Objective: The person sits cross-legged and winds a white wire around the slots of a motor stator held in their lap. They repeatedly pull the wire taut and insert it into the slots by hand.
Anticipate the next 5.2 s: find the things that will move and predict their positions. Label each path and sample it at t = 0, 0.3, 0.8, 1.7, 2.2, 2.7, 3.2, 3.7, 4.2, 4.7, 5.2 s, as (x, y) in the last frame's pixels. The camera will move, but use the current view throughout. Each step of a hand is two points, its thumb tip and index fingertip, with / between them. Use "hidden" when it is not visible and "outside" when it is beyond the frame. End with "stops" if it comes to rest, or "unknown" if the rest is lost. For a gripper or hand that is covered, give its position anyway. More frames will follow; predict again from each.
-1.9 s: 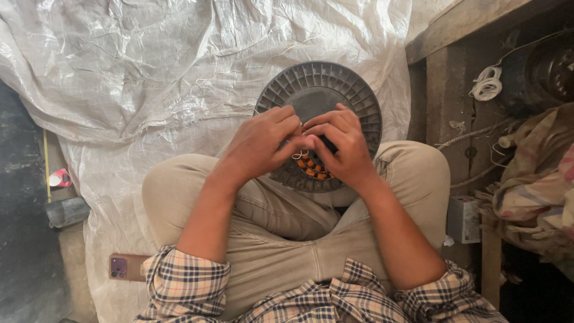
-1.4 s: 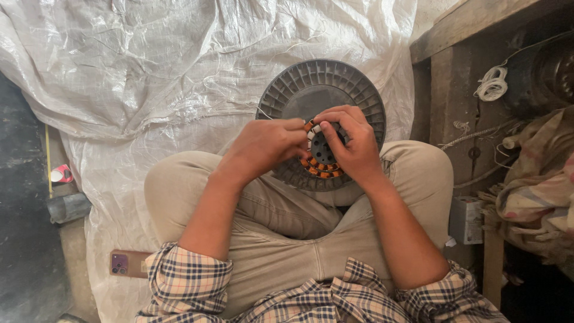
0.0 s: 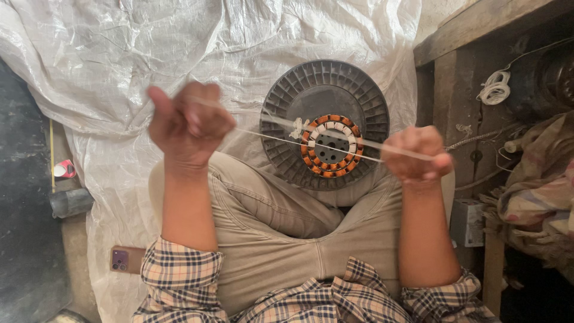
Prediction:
white wire: (269, 136) (253, 125) (271, 132) (308, 142) (282, 144) (249, 120) (263, 135) (287, 140) (316, 142) (315, 153) (296, 142)
left hand: (143, 82)/(191, 126) (129, 52)/(134, 49) (274, 120)/(275, 111) (312, 150)/(311, 135) (257, 93)/(266, 143) (100, 58)/(100, 46) (214, 74)/(197, 57) (290, 129)/(289, 121) (317, 151)/(309, 141) (311, 169)/(314, 147) (263, 102)/(281, 143)
right hand: (455, 157)/(433, 171) (487, 99)/(456, 73) (352, 110)/(350, 105) (342, 114)/(340, 107) (358, 164)/(313, 165) (478, 129)/(464, 107) (322, 145)/(328, 143) (319, 145)/(324, 146) (342, 116)/(344, 113) (334, 121)/(336, 119) (320, 146)/(322, 135)

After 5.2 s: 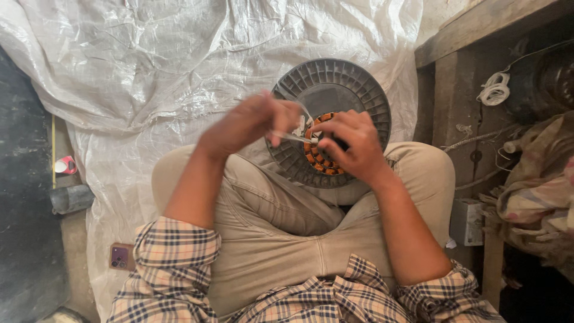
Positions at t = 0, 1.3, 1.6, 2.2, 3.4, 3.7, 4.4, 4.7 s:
white wire: (294, 137) (261, 125) (262, 126) (311, 140) (310, 147) (332, 148) (254, 125) (266, 123)
left hand: (262, 96)/(279, 138) (205, 76)/(194, 81) (243, 72)/(237, 72) (322, 132)/(304, 132) (312, 141)/(306, 149) (326, 141)/(323, 133) (28, 67)/(62, 45) (174, 61)/(172, 66)
right hand: (318, 142)/(320, 131) (321, 143)/(326, 142) (326, 133)/(329, 133) (334, 117)/(335, 114) (311, 152)/(319, 140) (339, 140)/(345, 147) (541, 135)/(520, 128) (421, 82)/(404, 72)

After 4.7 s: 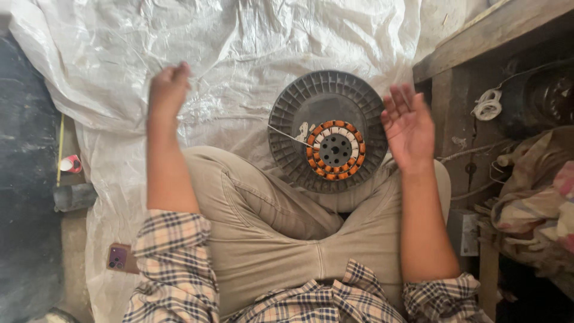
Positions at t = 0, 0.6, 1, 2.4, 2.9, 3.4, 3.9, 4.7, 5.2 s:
white wire: (272, 128) (272, 120) (266, 116) (287, 116) (285, 117) (288, 121) (290, 131) (304, 148) (308, 141)
left hand: (187, 66)/(185, 71) (245, 110)/(236, 110) (248, 111)/(240, 114) (258, 109)/(258, 102) (261, 112)/(259, 106) (262, 117)/(262, 112) (277, 112)/(279, 104) (308, 154)/(309, 143) (306, 147)/(305, 137)
right hand: (421, 93)/(405, 84) (371, 108)/(366, 102) (368, 107)/(363, 101) (361, 129)/(354, 129) (347, 135)/(344, 138) (342, 137)/(343, 141) (317, 157)/(322, 151) (310, 154)/(319, 152) (319, 148)/(325, 143)

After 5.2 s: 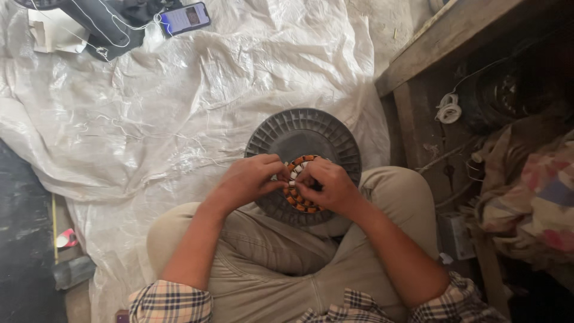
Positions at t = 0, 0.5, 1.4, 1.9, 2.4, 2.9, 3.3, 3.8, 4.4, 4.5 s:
white wire: (289, 182) (298, 177) (284, 194) (263, 184) (251, 174) (249, 179) (254, 182) (299, 196) (283, 189) (291, 192)
left hand: (288, 188)/(285, 179) (295, 187)/(290, 181) (273, 182)/(271, 199) (90, 159)/(117, 143) (158, 141)/(128, 150) (162, 147)/(150, 152) (165, 145)/(138, 147) (299, 201)/(293, 193) (280, 183)/(273, 174) (293, 210)/(290, 182)
right hand: (301, 187)/(304, 181) (303, 185)/(304, 177) (301, 208)/(299, 192) (355, 181)/(343, 193) (361, 137)/(355, 121) (301, 189)/(305, 186) (303, 182)/(308, 175) (306, 176)/(311, 184) (293, 201)/(299, 193) (302, 190)/(311, 194)

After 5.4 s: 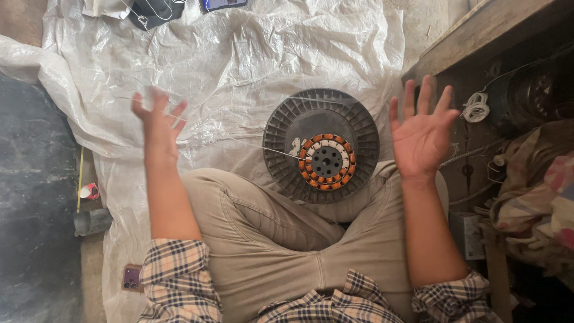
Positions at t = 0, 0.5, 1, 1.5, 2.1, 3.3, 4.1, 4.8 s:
white wire: (265, 148) (267, 152) (303, 106) (305, 103) (295, 170) (263, 149) (303, 94) (276, 154)
left hand: (163, 94)/(143, 85) (232, 118)/(223, 112) (304, 168)/(301, 157) (303, 156)/(301, 146) (291, 148)/(285, 169) (202, 123)/(188, 128) (309, 162)/(306, 154) (214, 103)/(247, 143)
right hand: (456, 113)/(447, 94) (313, 165)/(318, 162) (317, 159)/(319, 156) (318, 151)/(321, 147) (310, 183)/(312, 169) (325, 152)/(329, 151) (317, 151)/(320, 148) (364, 154)/(352, 177)

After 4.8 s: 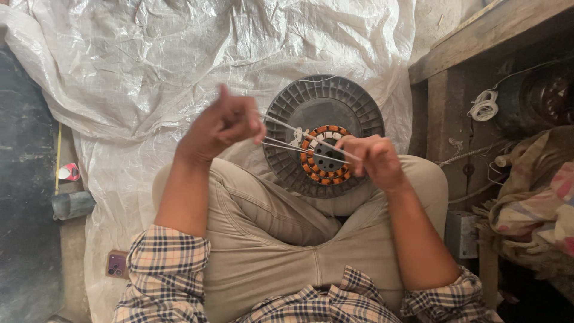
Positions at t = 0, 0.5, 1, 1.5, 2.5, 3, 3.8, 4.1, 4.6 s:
white wire: (283, 144) (247, 128) (258, 135) (263, 135) (312, 140) (276, 132) (260, 134) (263, 135) (305, 146)
left hand: (217, 84)/(251, 130) (40, 77)/(65, 69) (166, 73)/(137, 75) (145, 82)/(135, 90) (316, 157)/(305, 158) (132, 64)/(167, 39) (169, 77)/(165, 86) (215, 99)/(178, 85) (300, 150)/(305, 136)
right hand: (376, 149)/(359, 171) (422, 144)/(407, 163) (326, 143)/(330, 140) (314, 146)/(319, 148) (317, 149)/(321, 145) (426, 132)/(366, 145) (333, 137)/(334, 133) (312, 151)/(317, 149) (322, 147)/(326, 144)

